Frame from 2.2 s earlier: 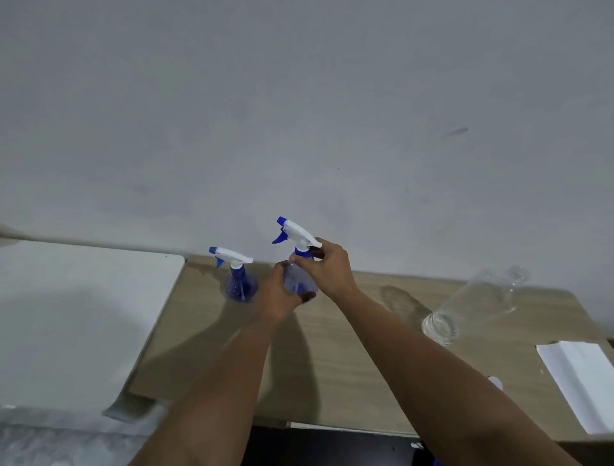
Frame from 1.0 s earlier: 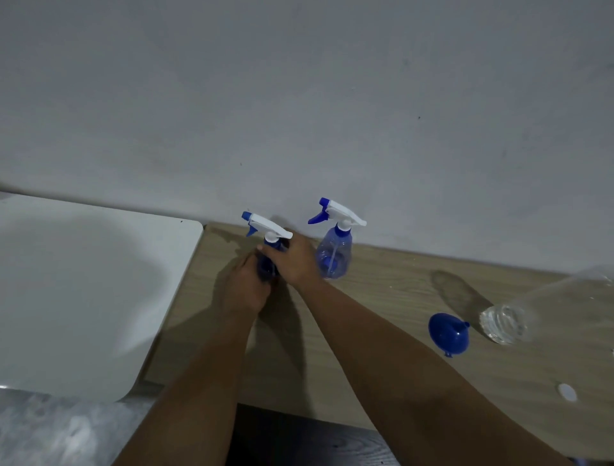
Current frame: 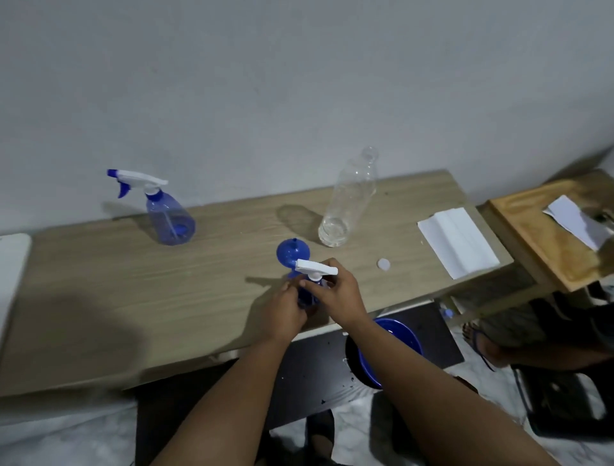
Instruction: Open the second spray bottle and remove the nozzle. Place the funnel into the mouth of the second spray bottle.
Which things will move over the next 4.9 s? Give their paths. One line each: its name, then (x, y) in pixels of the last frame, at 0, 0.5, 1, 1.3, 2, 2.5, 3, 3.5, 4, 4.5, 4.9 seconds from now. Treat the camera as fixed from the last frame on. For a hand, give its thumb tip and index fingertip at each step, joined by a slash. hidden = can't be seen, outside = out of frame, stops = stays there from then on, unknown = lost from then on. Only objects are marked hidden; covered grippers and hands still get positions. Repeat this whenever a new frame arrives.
dark blue spray bottle body: (307, 293) (307, 297) (305, 295) (306, 296) (301, 298) (292, 301) (284, 288) (282, 283) (286, 276) (289, 272) (284, 281)
white and blue spray nozzle: (314, 270) (308, 272) (306, 271) (305, 270) (330, 208) (332, 278) (327, 283) stops
blue plastic funnel: (293, 252) (293, 252) (293, 252) (293, 252) (293, 252) (293, 252) (293, 252) (280, 254) (283, 218) (287, 227) (288, 251)
left hand: (311, 298)/(305, 285) (313, 305)/(299, 294) (307, 305)/(299, 294) (313, 303)/(299, 295) (314, 315)/(297, 287) (303, 318)/(285, 288) (298, 302)/(277, 271) (286, 295)/(270, 267) (293, 291)/(281, 268) (302, 285)/(288, 265) (295, 281)/(283, 273)
right hand: (304, 285)/(317, 280) (310, 288)/(309, 278) (307, 290)/(307, 275) (304, 290)/(303, 273) (334, 231)/(340, 221) (345, 287)/(346, 294) (306, 259)/(307, 238) (290, 263)/(287, 243) (273, 227)/(286, 204) (284, 248)/(302, 219) (284, 278)/(299, 239)

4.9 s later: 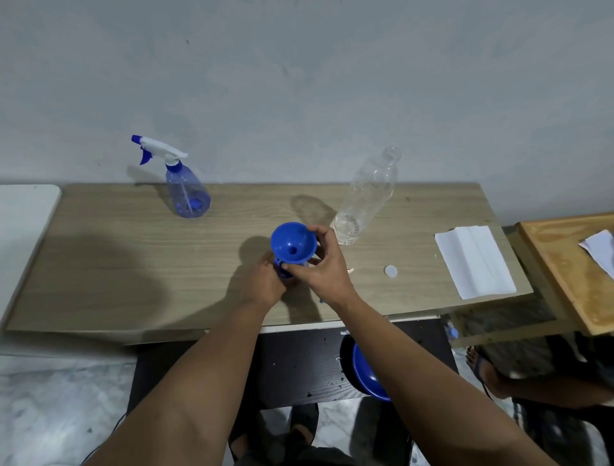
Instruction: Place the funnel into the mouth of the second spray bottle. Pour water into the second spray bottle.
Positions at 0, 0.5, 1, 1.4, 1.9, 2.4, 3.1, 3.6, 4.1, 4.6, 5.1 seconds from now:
dark blue spray bottle body: (286, 272) (293, 272) (298, 278) (296, 280) (296, 283) (294, 285) (293, 285) (293, 285) (292, 280) (291, 269) (294, 269)
clear plastic water bottle: (366, 195) (366, 195) (369, 209) (394, 210) (378, 285) (378, 296) (375, 296) (375, 299) (385, 286) (372, 195) (365, 195)
left hand: (296, 274)/(286, 264) (307, 287)/(265, 228) (312, 273)/(276, 219) (309, 272)/(275, 222) (310, 274)/(290, 233) (305, 274)/(298, 239) (303, 273)/(293, 239) (304, 273)/(292, 240) (299, 280)/(275, 233) (303, 280)/(286, 261) (297, 273)/(284, 268)
right hand: (285, 269)/(307, 233) (352, 221)/(398, 200) (361, 199)/(378, 195) (383, 184)/(403, 164) (331, 243)/(344, 232) (327, 265)/(345, 235) (325, 275)/(347, 254) (322, 276)/(344, 254) (344, 239)/(351, 221) (351, 182)/(382, 163) (341, 217)/(387, 187)

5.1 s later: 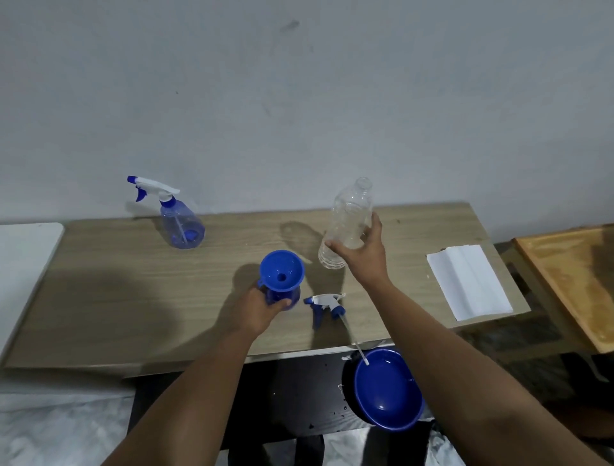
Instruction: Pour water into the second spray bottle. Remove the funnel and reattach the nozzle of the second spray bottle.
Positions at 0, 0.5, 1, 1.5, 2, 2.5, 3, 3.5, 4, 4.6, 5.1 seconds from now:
white and blue spray nozzle: (325, 303) (325, 303) (325, 303) (325, 303) (325, 303) (325, 303) (318, 303) (301, 232) (289, 232) (278, 281) (276, 282)
blue plastic funnel: (282, 270) (282, 269) (269, 274) (309, 255) (295, 258) (286, 260) stops
left hand: (287, 300)/(274, 295) (276, 304)/(275, 297) (286, 299)/(273, 297) (284, 307)/(278, 292) (278, 312)/(270, 284) (279, 312)/(271, 284) (285, 311)/(276, 286) (287, 311)/(281, 288) (284, 310)/(280, 286) (278, 312)/(279, 298) (274, 309)/(269, 302)
right hand: (328, 243)/(371, 212) (272, 283)/(289, 239) (283, 298)/(280, 265) (301, 278)/(318, 245) (283, 275)/(305, 253) (309, 281)/(310, 267) (329, 310)/(337, 307) (299, 250)/(294, 238) (292, 251)/(288, 236) (280, 294)/(281, 280) (273, 300)/(284, 282)

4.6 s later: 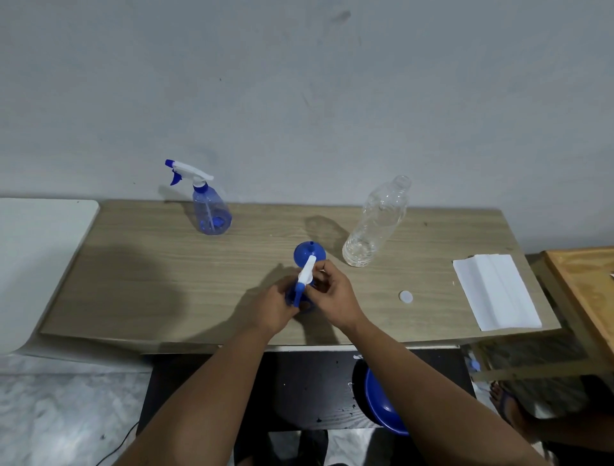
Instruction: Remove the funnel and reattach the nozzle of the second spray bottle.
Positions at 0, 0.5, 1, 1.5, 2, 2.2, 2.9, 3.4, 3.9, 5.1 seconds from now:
dark blue spray bottle body: (301, 299) (303, 298) (306, 293) (303, 301) (303, 299) (305, 303) (265, 326) (239, 379) (234, 377) (170, 294)
white and blue spray nozzle: (305, 275) (304, 275) (304, 277) (303, 279) (305, 280) (304, 282) (251, 288) (183, 330) (178, 326) (120, 240)
left hand: (301, 306)/(303, 292) (297, 302)/(292, 294) (288, 300)/(290, 294) (293, 301)/(294, 290) (289, 309)/(289, 300) (294, 308)/(291, 297) (269, 350)/(270, 319) (166, 334)/(145, 300) (161, 331)/(138, 302) (177, 309)/(165, 275)
right hand: (305, 288)/(306, 273) (298, 293)/(309, 276) (294, 294)/(306, 273) (301, 293)/(305, 279) (297, 292)/(306, 276) (302, 294)/(301, 279) (256, 297)/(249, 287) (190, 334)/(195, 334) (181, 332)/(193, 337) (131, 255)/(125, 250)

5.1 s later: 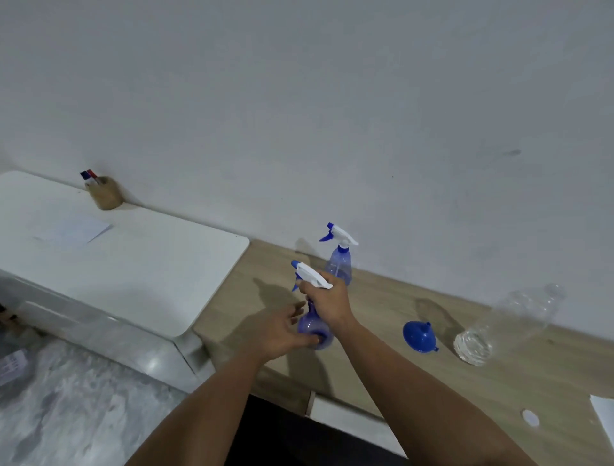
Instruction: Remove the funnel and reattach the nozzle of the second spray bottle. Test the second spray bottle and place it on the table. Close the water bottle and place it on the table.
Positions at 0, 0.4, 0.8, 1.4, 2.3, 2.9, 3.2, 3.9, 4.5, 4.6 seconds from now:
dark blue spray bottle body: (315, 330) (297, 256) (299, 267) stops
white and blue spray nozzle: (310, 275) (297, 221) (298, 239) stops
white bottle cap: (531, 418) (531, 418) (531, 418) (531, 418) (526, 417) (598, 289) (562, 289) stops
left hand: (324, 344)/(309, 312) (309, 268)/(301, 255) (293, 268)/(293, 264) (317, 317)/(313, 303) (554, 344)/(511, 291) (539, 335)/(516, 297) stops
right hand: (302, 288)/(301, 283) (292, 240)/(299, 237) (295, 255)/(301, 251) (349, 313)/(348, 309) (530, 421)/(520, 414) (587, 292)/(584, 280) (556, 291)/(543, 277) (545, 292)/(572, 300) (548, 292)/(543, 281) (547, 294)/(547, 289)

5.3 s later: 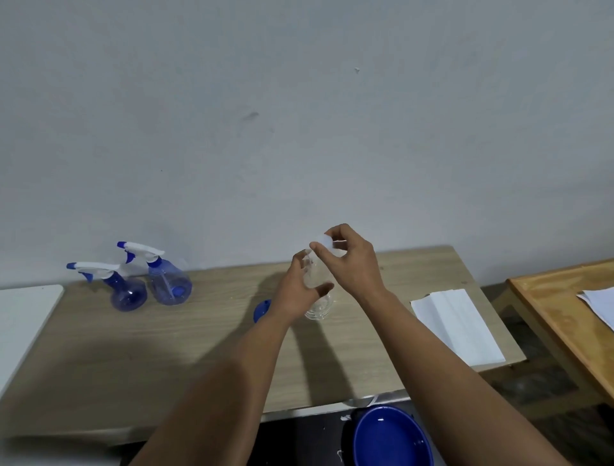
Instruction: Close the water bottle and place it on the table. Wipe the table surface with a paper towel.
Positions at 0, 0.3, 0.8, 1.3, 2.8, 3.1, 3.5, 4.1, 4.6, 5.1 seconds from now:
blue plastic funnel: (261, 310) (275, 311) (277, 307) (268, 271) (262, 272) stops
clear plastic water bottle: (319, 279) (319, 275) (317, 269) (292, 234) (289, 240) stops
white bottle cap: (324, 241) (322, 239) (320, 232) (291, 196) hidden (288, 199) stops
white paper towel: (458, 327) (458, 327) (458, 327) (458, 327) (456, 317) (455, 318) (453, 294) (383, 283) (205, 327) (99, 329)
left hand: (336, 286)/(308, 252) (298, 323)/(262, 283) (280, 315)/(264, 292) (272, 281)/(261, 263) (444, 343)/(428, 318) (444, 318)/(441, 301) (447, 279)/(465, 267) (351, 289)/(352, 258) (165, 341)/(180, 329) (49, 342)/(59, 332)
right hand: (312, 246)/(325, 241) (300, 280)/(329, 248) (298, 283)/(321, 260) (277, 245)/(297, 225) (473, 333)/(477, 321) (481, 330)/(484, 320) (487, 312)/(486, 304) (404, 278)/(401, 280) (222, 300)/(224, 294) (114, 303)/(117, 298)

